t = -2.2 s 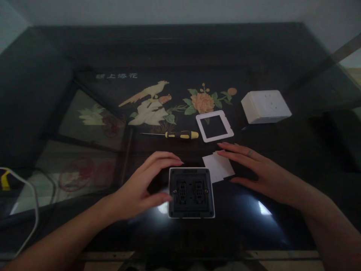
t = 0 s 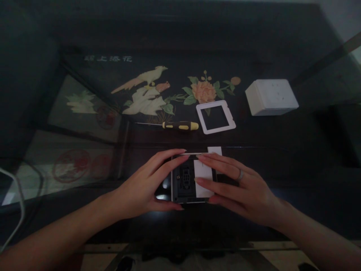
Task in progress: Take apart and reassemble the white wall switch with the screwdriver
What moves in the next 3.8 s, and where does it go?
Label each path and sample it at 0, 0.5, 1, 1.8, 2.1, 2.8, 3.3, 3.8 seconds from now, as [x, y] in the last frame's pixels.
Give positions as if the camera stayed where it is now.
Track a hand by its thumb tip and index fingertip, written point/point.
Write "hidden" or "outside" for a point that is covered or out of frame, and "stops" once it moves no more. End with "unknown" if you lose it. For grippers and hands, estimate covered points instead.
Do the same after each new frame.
white rocker button: [204, 178] [203, 177] [203, 177] [204, 179] [204, 179] [205, 179] [203, 178] [198, 169]
left hand: [182, 206]/[189, 156] [181, 206]/[189, 156] [183, 206]/[190, 156] [182, 206]/[186, 151] [182, 203]/[187, 152] [181, 208]/[187, 153] [182, 207]/[188, 152] [177, 195]/[187, 152]
right hand: [212, 195]/[198, 182] [211, 190]/[197, 181] [211, 192]/[197, 182] [212, 193]/[197, 182] [212, 195]/[197, 182] [212, 193]/[201, 170] [208, 192]/[198, 171] [225, 171]/[216, 146]

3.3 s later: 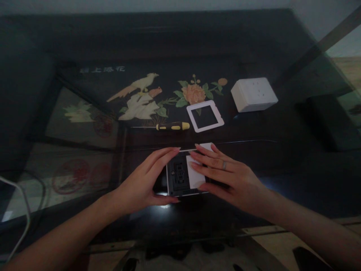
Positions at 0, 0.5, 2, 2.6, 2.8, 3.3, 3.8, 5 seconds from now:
switch base with black mechanism: [187, 172] [187, 169] [187, 166] [179, 164] [181, 163] stops
white rocker button: [196, 171] [193, 163] stops
white rocker button: [207, 151] [207, 151] [178, 155] [171, 166] [174, 165] [175, 165] stops
left hand: [179, 199]/[180, 148] [174, 189]/[179, 148] [185, 168]/[185, 141] [173, 178]/[179, 156] [176, 178]/[179, 153] [178, 174]/[182, 151] [178, 172]/[183, 151] [174, 171]/[185, 148]
right hand: [201, 183]/[190, 165] [215, 163]/[204, 141] [233, 147]/[223, 136] [192, 185]/[185, 155] [193, 183]/[186, 154] [194, 184]/[187, 155] [194, 182]/[185, 154] [195, 175]/[181, 151]

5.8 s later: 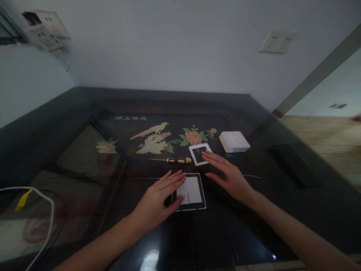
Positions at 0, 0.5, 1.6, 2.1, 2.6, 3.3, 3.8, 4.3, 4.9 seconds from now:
white square switch frame: [201, 154] [201, 156] [200, 177] [195, 190] [191, 190] stops
left hand: [180, 196]/[189, 178] [183, 214]/[187, 176] [189, 199]/[188, 157] [184, 210]/[187, 171] [181, 213]/[185, 172] [183, 212]/[186, 173] [182, 208]/[184, 173] [183, 210]/[184, 174] [183, 212]/[187, 176]
right hand: [207, 175]/[200, 158] [201, 157]/[198, 146] [225, 184]/[215, 156] [205, 212]/[198, 179] [201, 210]/[196, 173] [200, 210]/[196, 172] [199, 206]/[194, 171] [199, 206]/[194, 172] [199, 211]/[193, 175]

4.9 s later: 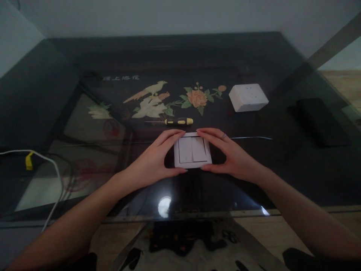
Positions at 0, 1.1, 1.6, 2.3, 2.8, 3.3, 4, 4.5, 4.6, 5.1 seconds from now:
left hand: [184, 169]/[187, 135] [185, 169]/[188, 134] [186, 170]/[188, 134] [186, 163]/[188, 134] [186, 164]/[186, 132] [185, 165]/[185, 133] [180, 163]/[186, 133] [177, 143]/[184, 132] stops
right hand: [200, 168]/[194, 134] [201, 167]/[193, 133] [201, 163]/[193, 134] [201, 162]/[193, 133] [201, 163]/[193, 134] [200, 164]/[194, 135] [203, 164]/[195, 134] [206, 143]/[197, 130] stops

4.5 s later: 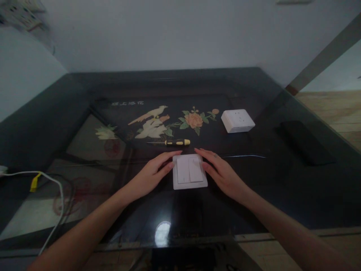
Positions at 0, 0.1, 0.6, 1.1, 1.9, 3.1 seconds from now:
switch base with black mechanism: [190, 172] [190, 172] [190, 172] [189, 172] [247, 144] [247, 143]
white rocker button: [195, 169] [195, 169] [195, 169] [195, 170] [254, 140] [253, 140]
white rocker button: [183, 170] [183, 170] [183, 170] [183, 171] [244, 141] [244, 140]
white square switch frame: [190, 171] [190, 171] [190, 171] [189, 171] [249, 141] [248, 141]
left hand: [175, 164]/[182, 153] [176, 163]/[183, 153] [176, 163]/[182, 150] [176, 195]/[173, 164] [248, 165]/[239, 138] [246, 149]/[234, 127]
right hand: [202, 164]/[193, 151] [200, 163]/[191, 151] [200, 163]/[191, 150] [206, 191]/[202, 165] [257, 142]/[254, 131] [250, 133]/[251, 123]

